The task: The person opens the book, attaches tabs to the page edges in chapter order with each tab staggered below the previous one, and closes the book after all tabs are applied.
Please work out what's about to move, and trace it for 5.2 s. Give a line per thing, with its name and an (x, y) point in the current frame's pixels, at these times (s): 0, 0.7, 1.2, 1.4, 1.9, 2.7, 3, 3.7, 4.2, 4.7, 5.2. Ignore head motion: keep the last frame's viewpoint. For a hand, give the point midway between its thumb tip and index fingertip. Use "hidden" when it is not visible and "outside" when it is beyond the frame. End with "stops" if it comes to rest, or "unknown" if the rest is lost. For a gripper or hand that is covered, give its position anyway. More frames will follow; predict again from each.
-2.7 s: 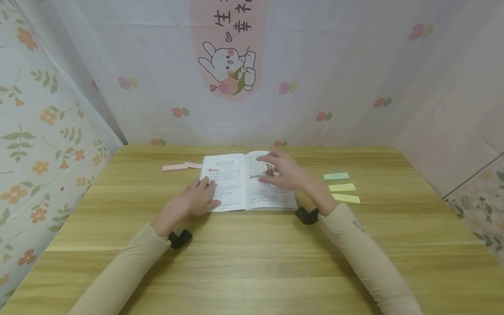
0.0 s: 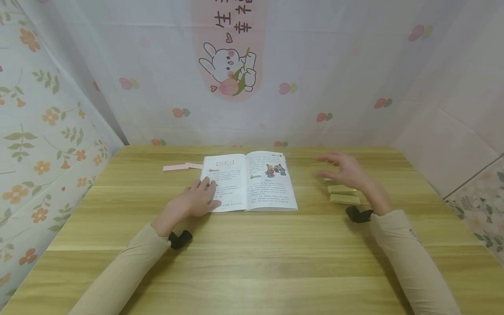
green sticky tab pad: (335, 177) (335, 177) (335, 177) (335, 177) (335, 177) (336, 177) (336, 178) (337, 173) (335, 169) (334, 165) (330, 163)
right hand: (322, 167) (329, 168) (334, 172) (335, 175) (338, 180) (340, 180) (340, 181) (340, 176) (339, 171) (338, 168) (335, 165)

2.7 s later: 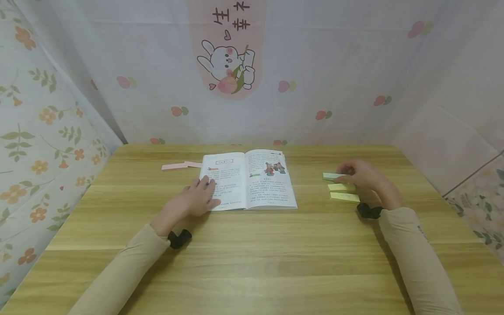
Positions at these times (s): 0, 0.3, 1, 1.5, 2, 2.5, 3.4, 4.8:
green sticky tab pad: (335, 176) (336, 176) (336, 171) (335, 167) (333, 163) (329, 162) (317, 157) (296, 161)
right hand: (339, 178) (339, 179) (340, 174) (339, 169) (338, 166) (335, 164) (323, 160) (301, 165)

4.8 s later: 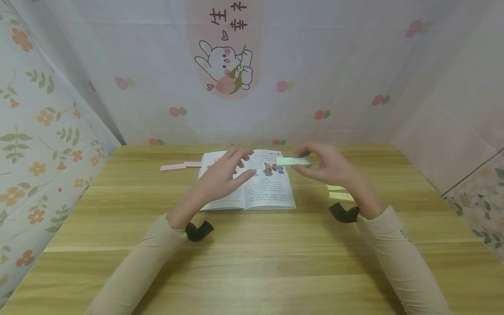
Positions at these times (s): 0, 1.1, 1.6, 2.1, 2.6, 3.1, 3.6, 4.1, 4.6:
green sticky tab pad: (294, 161) (277, 160) (276, 159) (274, 159) (273, 159) (273, 161) (272, 162) (267, 161) (260, 159)
left hand: (257, 162) (273, 162) (270, 161) (269, 162) (268, 163) (268, 165) (266, 165) (263, 163) (255, 160)
right hand: (299, 165) (281, 163) (282, 163) (287, 160) (288, 161) (288, 159) (289, 157) (293, 154) (293, 155)

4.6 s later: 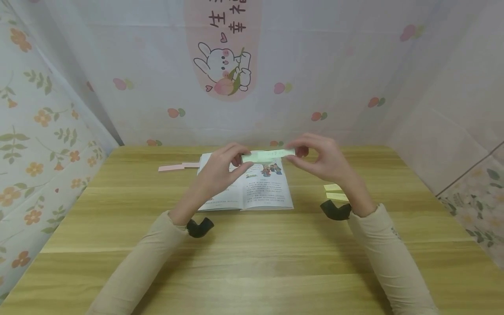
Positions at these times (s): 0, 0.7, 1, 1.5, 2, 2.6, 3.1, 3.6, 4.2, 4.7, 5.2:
green sticky tab pad: (258, 159) (245, 160) (238, 161) (223, 163) (214, 165) (201, 165) (183, 168) (176, 173) (167, 178) stops
left hand: (253, 161) (241, 162) (234, 163) (219, 166) (207, 167) (193, 166) (178, 169) (169, 173) (163, 179) (163, 181) (162, 183)

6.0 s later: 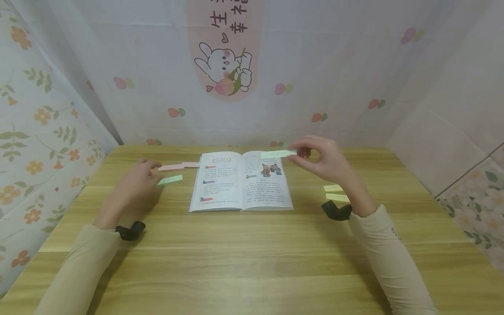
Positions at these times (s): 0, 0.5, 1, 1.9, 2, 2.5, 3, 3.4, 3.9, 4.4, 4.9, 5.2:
single green sticky tab: (279, 154) (279, 152) (280, 149) (282, 149) (282, 149) (284, 150) (285, 152) (286, 154) (288, 158) (288, 161) (289, 163) (290, 166)
left hand: (164, 171) (171, 160) (181, 157) (210, 159) (213, 160) (226, 161) (239, 165) (250, 171) (258, 178) (261, 180) (268, 178) (270, 179)
right hand: (292, 156) (293, 154) (294, 151) (294, 151) (295, 151) (296, 151) (297, 153) (298, 154) (298, 157) (298, 159) (299, 163) (300, 164)

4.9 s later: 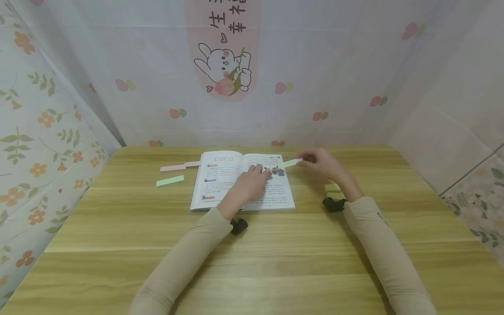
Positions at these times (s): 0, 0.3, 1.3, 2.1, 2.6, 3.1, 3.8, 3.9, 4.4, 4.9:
left hand: (269, 178) (271, 178) (277, 176) (280, 179) stops
right hand: (300, 162) (301, 164) (301, 168) (301, 169) (303, 165) (302, 161) (288, 172) stops

